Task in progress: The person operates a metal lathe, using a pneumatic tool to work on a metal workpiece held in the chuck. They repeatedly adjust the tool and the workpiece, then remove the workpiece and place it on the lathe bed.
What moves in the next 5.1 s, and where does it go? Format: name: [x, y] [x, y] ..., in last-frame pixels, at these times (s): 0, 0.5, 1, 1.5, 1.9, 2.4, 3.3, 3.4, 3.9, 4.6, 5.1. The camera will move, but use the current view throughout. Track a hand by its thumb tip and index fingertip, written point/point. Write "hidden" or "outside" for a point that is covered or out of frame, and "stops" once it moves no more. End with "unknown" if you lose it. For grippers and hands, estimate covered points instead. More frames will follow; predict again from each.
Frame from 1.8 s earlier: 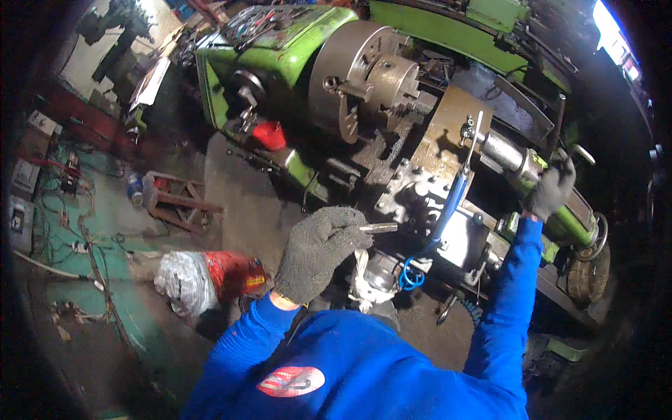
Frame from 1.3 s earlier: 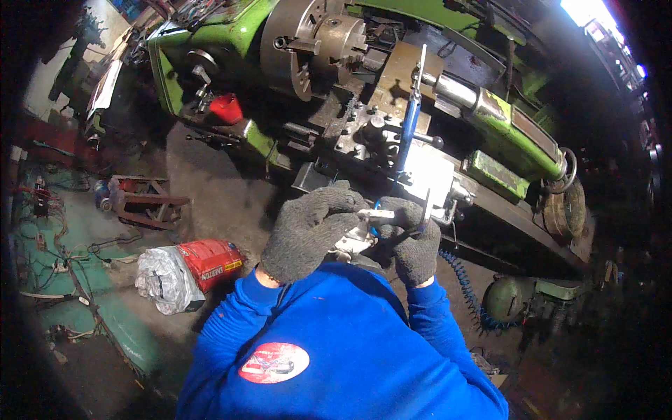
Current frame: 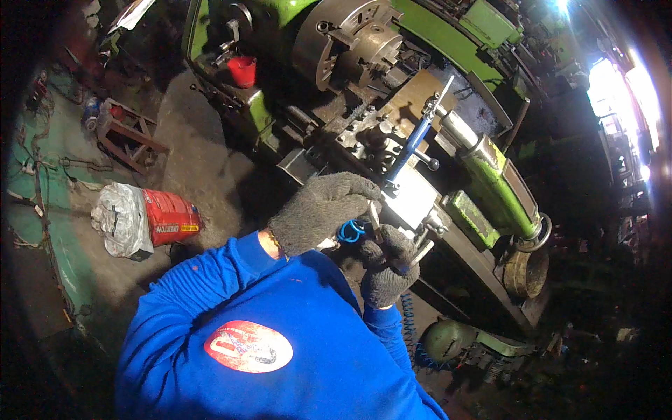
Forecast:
short steel tool bit: [374, 214] [380, 220] [378, 228] [369, 230] [339, 215] [281, 186] [201, 159] [196, 158] [184, 147] [208, 79] hidden
L-shaped hex key: [417, 258] [424, 251] [422, 245] [405, 237] [374, 217] [303, 180] [214, 156] [209, 154] [206, 138] [224, 71] [242, 64]
left hand: [365, 206]/[376, 195] [367, 210]/[376, 197] [365, 214]/[372, 202] [359, 208]/[365, 201] [334, 193]/[335, 194] [264, 169]/[273, 163] [176, 155]/[184, 148] [175, 158]/[182, 149] [169, 157]/[171, 131] [205, 82]/[210, 68] [220, 64]/[226, 56]
right hand: [362, 242]/[381, 228] [379, 235]/[393, 224] [374, 239]/[384, 230] [365, 239]/[366, 232] [340, 228]/[338, 233] [283, 205]/[273, 198] [204, 172]/[196, 180] [202, 170]/[191, 181] [194, 158]/[193, 147] [212, 86]/[203, 94] [225, 72]/[216, 82]

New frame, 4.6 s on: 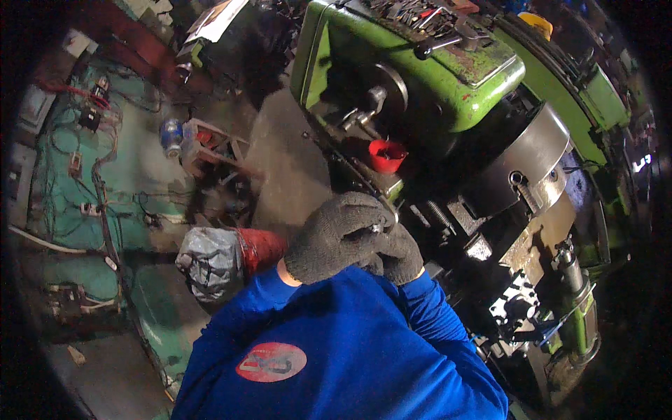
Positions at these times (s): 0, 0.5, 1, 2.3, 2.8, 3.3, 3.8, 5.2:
L-shaped hex key: [393, 211] [411, 194] [412, 170] [435, 191] [494, 122] [489, 109] [486, 106] [491, 111]
left hand: [377, 243]/[384, 221] [390, 205]/[398, 191] [392, 167]/[399, 160] [431, 34]/[430, 20] [436, 34]/[436, 25] [455, 6]/[458, 3] [488, 37]/[487, 34] [474, 27]/[496, 5]
right hand: [379, 235]/[363, 237] [391, 206]/[377, 215] [389, 174]/[382, 169] [421, 191]/[423, 190] [476, 72]/[483, 70] [466, 62]/[470, 56] [462, 57]/[467, 55] [470, 62]/[473, 61]

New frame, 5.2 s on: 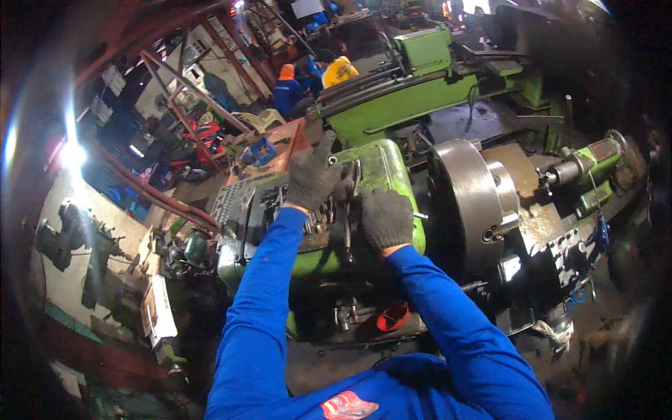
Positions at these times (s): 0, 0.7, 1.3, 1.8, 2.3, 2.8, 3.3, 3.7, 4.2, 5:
L-shaped hex key: [419, 215] [406, 218] [400, 215] [398, 215] [399, 214] [399, 215] [406, 214] stops
chrome wrench socket: [332, 161] [336, 174] [406, 247] [395, 284] [392, 291] [404, 294] [396, 298] [397, 294] [395, 296] [389, 298]
left hand: [337, 170]/[330, 133] [327, 166]/[304, 146] [375, 245]/[392, 233] [369, 278]/[393, 262] [363, 281]/[384, 264] [384, 289]/[349, 271] [412, 288]/[390, 280] [404, 290]/[380, 260] [400, 292]/[384, 257] [398, 294]/[377, 259]
right hand: [368, 204]/[368, 200] [355, 208]/[354, 194] [350, 212]/[353, 212] [349, 210]/[348, 203] [351, 206]/[347, 198] [349, 206]/[349, 203] [356, 207]/[353, 196] stops

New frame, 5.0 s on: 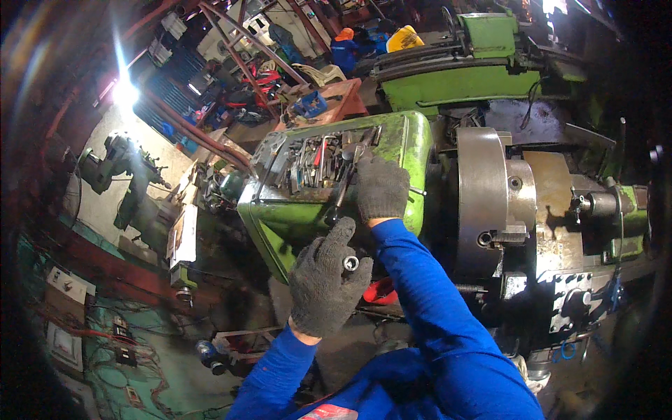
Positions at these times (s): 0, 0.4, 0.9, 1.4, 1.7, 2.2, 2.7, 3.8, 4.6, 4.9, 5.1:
L-shaped hex key: [417, 191] [419, 191] [416, 190] [416, 189] [417, 188] [428, 195] [437, 197] hidden hidden hidden hidden
chrome wrench socket: [351, 264] [346, 263] [351, 285] [348, 274] [343, 264] [311, 157] hidden hidden hidden hidden hidden
left hand: [366, 264]/[348, 222] [363, 269]/[338, 225] [343, 265]/[346, 255] [322, 250]/[340, 252] [317, 241]/[332, 243] [301, 149]/[300, 136] [375, 111]/[373, 105] [357, 117]/[358, 113] [315, 161]/[296, 152] [307, 165]/[297, 164] [323, 163]/[314, 158]
right hand: [367, 171]/[369, 159] [369, 168]/[371, 166] [365, 170]/[366, 165] [364, 170]/[366, 165] [366, 169]/[368, 163] [377, 171]/[379, 167] [395, 174]/[396, 168] [401, 169]/[406, 164] [425, 147]/[429, 140] [333, 109]/[335, 111] [338, 122]/[341, 119]

